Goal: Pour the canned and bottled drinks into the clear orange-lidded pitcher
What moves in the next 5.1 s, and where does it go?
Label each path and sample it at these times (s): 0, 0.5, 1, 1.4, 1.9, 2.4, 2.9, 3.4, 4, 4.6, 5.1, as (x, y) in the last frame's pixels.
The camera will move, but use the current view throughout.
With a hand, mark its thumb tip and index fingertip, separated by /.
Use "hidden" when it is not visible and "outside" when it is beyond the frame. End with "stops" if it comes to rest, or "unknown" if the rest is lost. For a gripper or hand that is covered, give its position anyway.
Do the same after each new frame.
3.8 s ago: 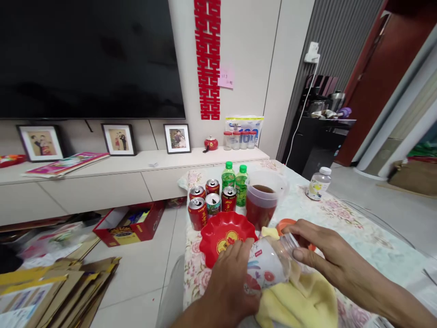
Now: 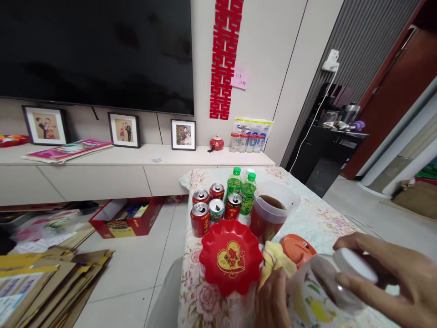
clear bottle with lemon label: (320, 293) (301, 315) (299, 321) (273, 294) (251, 256) (243, 188) (246, 181) (246, 178) (248, 170) (255, 168) (260, 163)
white cap of lemon bottle: (355, 267) (321, 285) (307, 270) (297, 260) (325, 251) (288, 301) (290, 299) stops
right hand: (339, 293)/(330, 257) (316, 310)/(299, 287) (299, 286)/(305, 292) (306, 283)/(278, 275) (325, 265)/(302, 235) (295, 304)/(274, 285) (297, 302)/(275, 283) (297, 303)/(275, 283) (296, 303)/(274, 284) (298, 304)/(274, 284) (299, 305)/(274, 284)

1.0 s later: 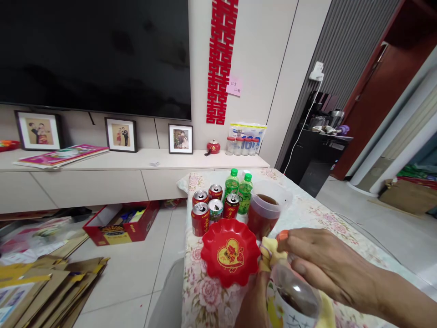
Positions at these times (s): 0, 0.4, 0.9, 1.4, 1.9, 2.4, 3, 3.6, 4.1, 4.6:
clear bottle with lemon label: (292, 299) (269, 281) (246, 249) (234, 187) (236, 182) (235, 179) (237, 170) (243, 168) (247, 164) (242, 177)
white cap of lemon bottle: (297, 250) (289, 243) (315, 236) (283, 287) (285, 285) stops
left hand: (280, 298)/(274, 270) (274, 323)/(263, 270) (250, 275)/(248, 244) (228, 203)/(230, 186) (227, 187)/(232, 177) (224, 180)/(233, 172) (231, 161)/(239, 161) (251, 157)/(254, 161) (258, 160)/(267, 165) (248, 168)/(258, 170)
right hand: (289, 261)/(295, 268) (295, 259)/(273, 254) (312, 245)/(293, 224) (290, 288)/(271, 275) stops

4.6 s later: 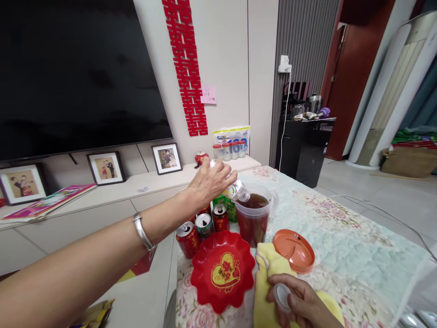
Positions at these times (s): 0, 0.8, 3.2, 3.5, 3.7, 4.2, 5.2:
clear bottle with lemon label: (229, 184) (243, 259) hidden (247, 190) stops
white cap of lemon bottle: (283, 296) (282, 247) hidden (247, 184) stops
orange pitcher lid: (294, 249) (294, 249) (294, 249) (294, 249) (294, 249) (289, 246) (267, 249)
left hand: (221, 177)/(234, 175) (236, 291)/(241, 246) unknown
right hand: (288, 297)/(268, 283) (278, 259)/(270, 236) (243, 183)/(246, 182) (282, 197)/(285, 201) (303, 244)/(302, 246) (305, 266)/(307, 278) (299, 243)/(303, 248)

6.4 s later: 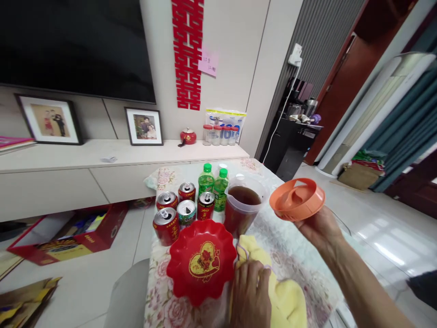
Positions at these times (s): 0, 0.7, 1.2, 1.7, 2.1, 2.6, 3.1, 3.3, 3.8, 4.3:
orange pitcher lid: (297, 200) (246, 187) (248, 188) (248, 189) (248, 188) (248, 191) stops
left hand: (256, 276)/(269, 274) (259, 278)/(265, 275) (258, 282)/(266, 276) (259, 281)/(265, 278) (258, 280)/(264, 278) (259, 278)/(264, 278) (260, 277)/(265, 280) (262, 277)/(265, 281) (261, 273)/(264, 281) (266, 274)/(265, 281)
right hand: (296, 192)/(291, 194) (246, 185)/(248, 185) (247, 184)/(248, 184) (253, 185)/(243, 188) (247, 184)/(244, 189) (249, 188)/(251, 193) (247, 190)/(246, 194) (245, 190)/(247, 193) stops

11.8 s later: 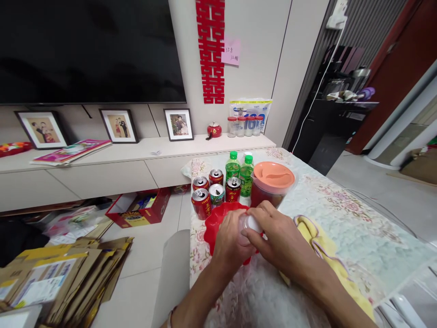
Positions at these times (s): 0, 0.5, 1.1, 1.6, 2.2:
small clear plastic bottle: (244, 234) (247, 231) (246, 232) (238, 230) (236, 226)
white cap of small clear bottle: (253, 223) (254, 219) (259, 220) (266, 269) hidden
left hand: (253, 237)/(249, 214) (255, 237)/(247, 215) (251, 238)/(246, 216) (247, 239)/(237, 212) (246, 237)/(233, 210)
right hand: (252, 228)/(249, 225) (252, 228)/(248, 217) (272, 222)/(247, 215) (272, 242)/(270, 244) outside

